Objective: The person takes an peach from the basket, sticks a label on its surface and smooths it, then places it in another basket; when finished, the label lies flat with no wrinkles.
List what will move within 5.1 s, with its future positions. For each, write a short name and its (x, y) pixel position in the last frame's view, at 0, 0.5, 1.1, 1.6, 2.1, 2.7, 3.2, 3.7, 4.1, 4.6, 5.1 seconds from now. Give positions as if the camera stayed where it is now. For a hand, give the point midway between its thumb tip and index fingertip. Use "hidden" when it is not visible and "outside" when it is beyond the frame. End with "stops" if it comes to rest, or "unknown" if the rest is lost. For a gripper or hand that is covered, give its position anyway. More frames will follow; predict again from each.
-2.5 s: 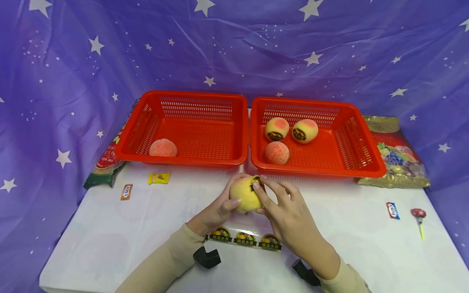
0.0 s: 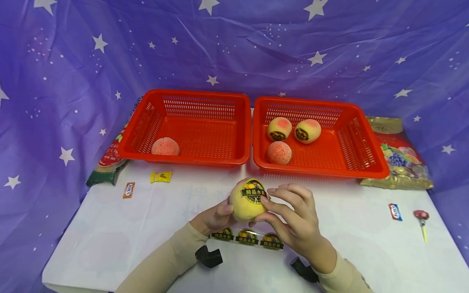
yellow peach with label: (248, 199) (249, 200) (251, 201) (250, 197) (250, 196) (265, 194) (316, 140) (322, 150) (314, 154) stops
left hand: (249, 197) (250, 201) (253, 199) (247, 191) (245, 189) (271, 195) (323, 144) (328, 149) (319, 153) (316, 159) (316, 157)
right hand: (262, 215) (261, 213) (275, 213) (359, 155) (363, 151) (358, 153) unknown

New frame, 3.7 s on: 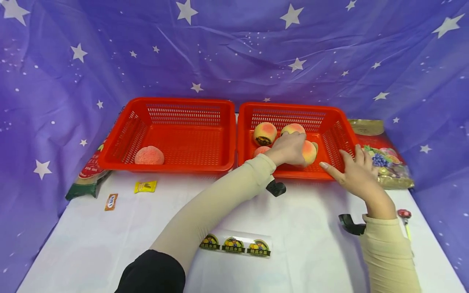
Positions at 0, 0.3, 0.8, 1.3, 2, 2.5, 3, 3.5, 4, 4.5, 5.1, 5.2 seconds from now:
yellow peach with label: (306, 153) (298, 157) (298, 159) (299, 159) (293, 160) stops
left hand: (310, 152) (302, 156) (299, 163) (300, 160) (279, 161) (189, 183) (175, 176) stops

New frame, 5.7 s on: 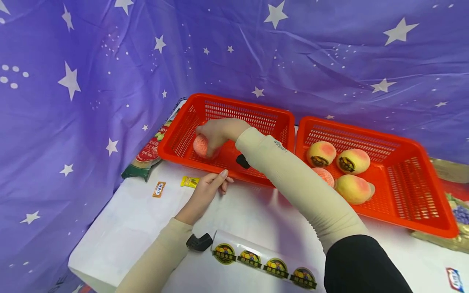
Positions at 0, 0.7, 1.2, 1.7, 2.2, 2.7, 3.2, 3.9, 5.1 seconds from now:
pink speckled peach: (204, 145) (257, 156) (278, 197) (269, 211) (264, 212) (252, 213) (201, 237) (211, 247) (216, 234)
round black and yellow label: (224, 253) (224, 253) (224, 253) (224, 253) (224, 253) (224, 253) (224, 253) (224, 253) (232, 244)
strip of fruit labels: (263, 262) (263, 262) (263, 262) (263, 262) (263, 262) (263, 262) (263, 262) (263, 262) (306, 257)
left hand: (228, 181) (228, 181) (228, 184) (262, 208) (269, 211) (252, 215) (199, 234) (208, 241) (215, 230)
right hand: (202, 146) (257, 157) (285, 201) (274, 216) (269, 217) (270, 222) (255, 234) (238, 254) (242, 247)

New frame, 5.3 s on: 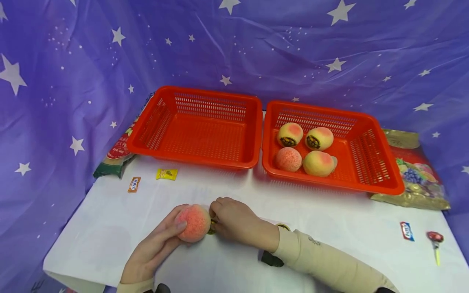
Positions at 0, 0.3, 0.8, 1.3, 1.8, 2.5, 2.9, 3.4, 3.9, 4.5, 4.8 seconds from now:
pink speckled peach: (193, 223) (192, 223) (191, 220) (190, 221) (184, 222) (218, 204) (238, 203) (245, 208) stops
round black and yellow label: (212, 226) (213, 222) (214, 219) (214, 217) (231, 205) (255, 191) (259, 202) (257, 212) (257, 214) (249, 214) (248, 213)
strip of fruit labels: (280, 227) (281, 225) (281, 223) (269, 223) (253, 224) stops
left hand: (189, 218) (189, 217) (190, 215) (190, 216) (184, 217) (218, 199) (237, 196) (245, 199) (248, 200) stops
right hand: (214, 225) (215, 221) (217, 221) (220, 220) (237, 209) (264, 191) (268, 201) (261, 208) (258, 209) (252, 208) (252, 205)

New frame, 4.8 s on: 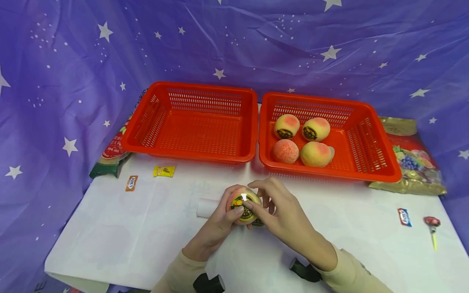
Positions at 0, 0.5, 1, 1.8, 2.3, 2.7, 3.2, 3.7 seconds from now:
round black and yellow label: (244, 209) (246, 199) (245, 204) (242, 205) (247, 209) (246, 208) (245, 205) hidden
right hand: (248, 201) (249, 198) (248, 204) (253, 198) (256, 201) (270, 191) (387, 158) unknown

